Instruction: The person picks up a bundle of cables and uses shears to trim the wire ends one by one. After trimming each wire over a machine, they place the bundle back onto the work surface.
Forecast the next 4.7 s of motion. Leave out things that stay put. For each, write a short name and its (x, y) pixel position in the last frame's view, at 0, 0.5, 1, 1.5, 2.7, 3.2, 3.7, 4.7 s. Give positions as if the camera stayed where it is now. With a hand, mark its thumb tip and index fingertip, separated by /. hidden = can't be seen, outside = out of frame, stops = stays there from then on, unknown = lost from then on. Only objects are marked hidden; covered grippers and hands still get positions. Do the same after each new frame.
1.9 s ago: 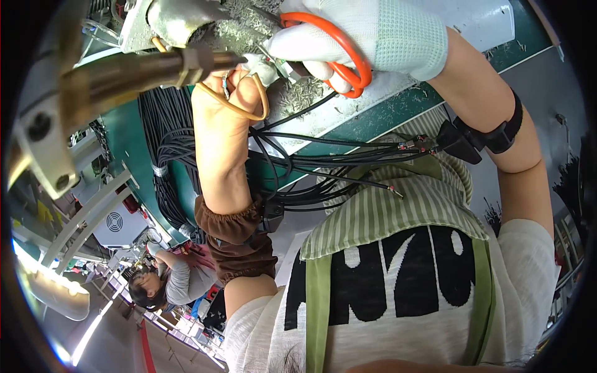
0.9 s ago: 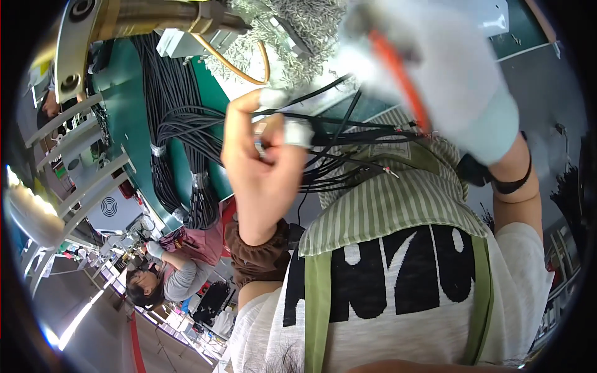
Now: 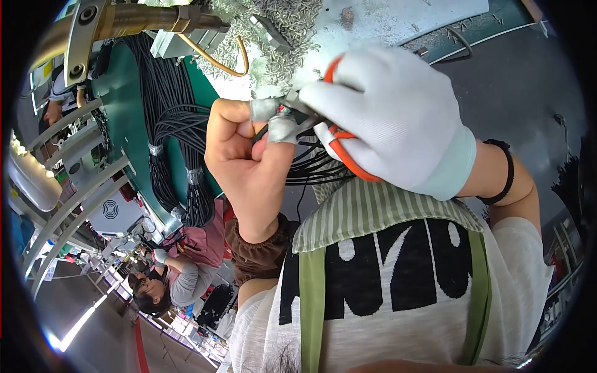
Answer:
orange-handled shears: (334, 131) (349, 147) (339, 133) (335, 43) (317, 29) outside outside (449, 1)
black cable bundle: (175, 123) (174, 125) (176, 126) (172, 128) (169, 119) (179, 130) (148, 149) (162, 121)
left hand: (283, 123)/(258, 114) (284, 114)/(266, 102) (291, 106)/(273, 98) (239, 64)/(244, 62) (257, 72)/(239, 60) (269, 176)/(266, 144) (116, 165)/(119, 157) (180, 67)/(169, 64)
right hand: (329, 106)/(335, 91) (329, 140)/(333, 128) (331, 118)/(330, 108) (310, 39)/(310, 31) (287, 55)/(323, 43) outside outside outside

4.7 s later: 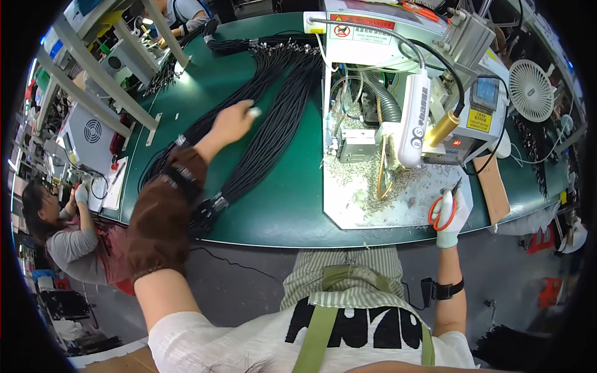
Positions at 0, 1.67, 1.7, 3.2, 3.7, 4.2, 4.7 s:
orange-handled shears: (444, 207) (299, 102) (295, 103) (410, 222) (376, 236) (359, 217) (378, 225)
black cable bundle: (201, 129) (196, 106) stops
black cable bundle: (261, 154) (236, 184) (230, 185) (350, 190) (270, 164) (242, 154) (249, 165)
left hand: (255, 115)/(249, 103) (161, 122)/(173, 133) (133, 148)/(147, 155) (375, 230)/(383, 225) (355, 255)/(368, 240) (340, 255)/(346, 235) (351, 232)/(348, 220)
right hand: (448, 191)/(442, 191) (294, 88)/(292, 96) (293, 89)/(292, 96) (418, 211)/(418, 194) (372, 225)/(367, 209) (345, 210)/(337, 193) (374, 210)/(373, 196)

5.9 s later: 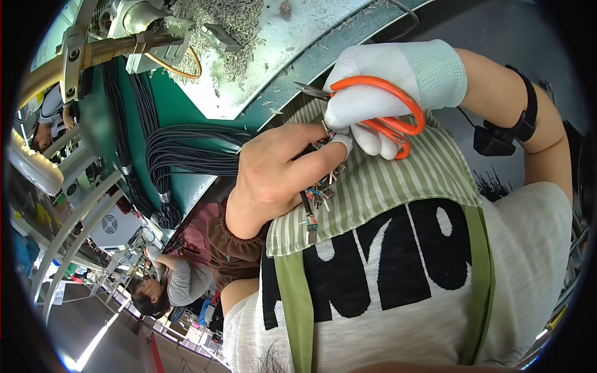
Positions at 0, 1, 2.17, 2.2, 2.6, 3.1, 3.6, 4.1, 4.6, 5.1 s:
orange-handled shears: (373, 104) (327, 121) (327, 117) (329, 116) (327, 85) (272, 28) (269, 23) (268, 24) (281, 23) (299, 100)
black cable bundle: (182, 149) (161, 158) (174, 157) (174, 158) (167, 157) (155, 153) (156, 145) (155, 143) (159, 149) (164, 162)
left hand: (323, 163)/(339, 147) (256, 107)/(241, 89) (280, 110)/(264, 100) (282, 110)/(267, 100) (238, 100)/(240, 93) (207, 60)/(216, 63) (222, 52)/(214, 56) (221, 61)/(218, 65) (209, 62)/(219, 65) (268, 126)/(259, 96)
right hand: (326, 121)/(361, 142) (313, 107)/(306, 92) (312, 97)/(320, 87) (313, 99)/(321, 89) (288, 96)/(309, 87) (227, 31)/(258, 43) (223, 28)/(258, 38) (228, 31)/(253, 42) (233, 42)/(263, 45) (296, 75)/(317, 60)

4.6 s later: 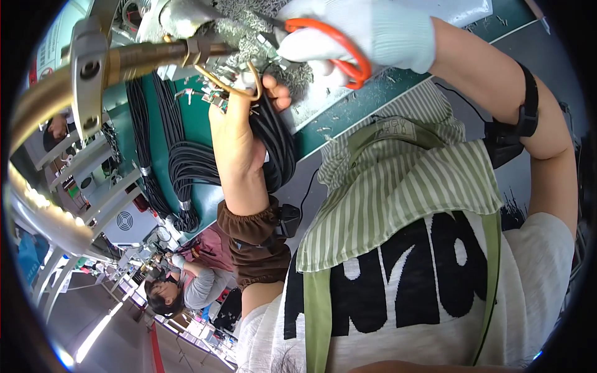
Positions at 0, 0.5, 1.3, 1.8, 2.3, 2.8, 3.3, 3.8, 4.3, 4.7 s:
orange-handled shears: (326, 45) (341, 126) (366, 109) (317, 137) (414, 70) (335, 147) (334, 149) (312, 146) (328, 139) (323, 132)
black cable bundle: (189, 160) (197, 176) (200, 172) (191, 188) (197, 178) (188, 178) (189, 183) (188, 186) (192, 181) (192, 176)
left hand: (246, 75)/(255, 78) (306, 147)/(298, 116) (295, 130)/(290, 121) (263, 128)/(248, 114) (324, 151)/(316, 139) (285, 137)/(261, 124) (283, 141)/(259, 128) (264, 138)/(243, 121) (270, 125)/(263, 116) (268, 117)/(262, 116)
right hand: (276, 60)/(306, 65) (341, 103)/(360, 87) (301, 125)/(325, 132) (291, 106)/(298, 90) (309, 64)/(326, 60) (323, 138)/(312, 117) (304, 146)/(309, 131) (290, 148)/(296, 132) (303, 140)/(305, 124) (300, 126)/(313, 110)

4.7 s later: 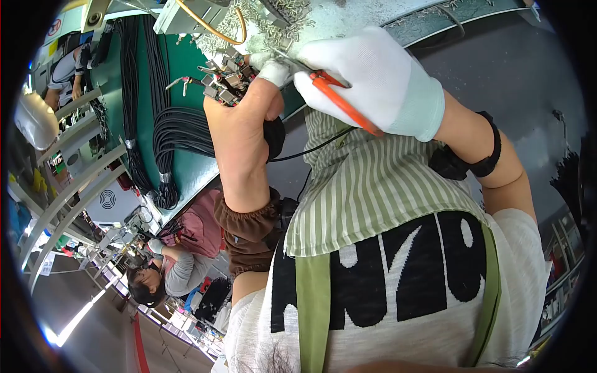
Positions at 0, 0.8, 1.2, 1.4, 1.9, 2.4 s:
orange-handled shears: (331, 89) (317, 4) (314, 5) (315, 4) (350, 2) (346, 52)
black cable bundle: (179, 128) (169, 115) (173, 114) (175, 112) (174, 120) (177, 125)
left hand: (272, 70)/(266, 68) (253, 24)/(243, 39) (259, 29)/(249, 33) (259, 25)/(249, 32) (227, 44)/(238, 48) (262, 78)/(272, 52)
right hand: (307, 79)/(321, 65) (279, 0)/(294, 11) (270, 1)/(292, 16) (268, 5)/(296, 20) (270, 8)/(303, 18) (278, 74)/(292, 67)

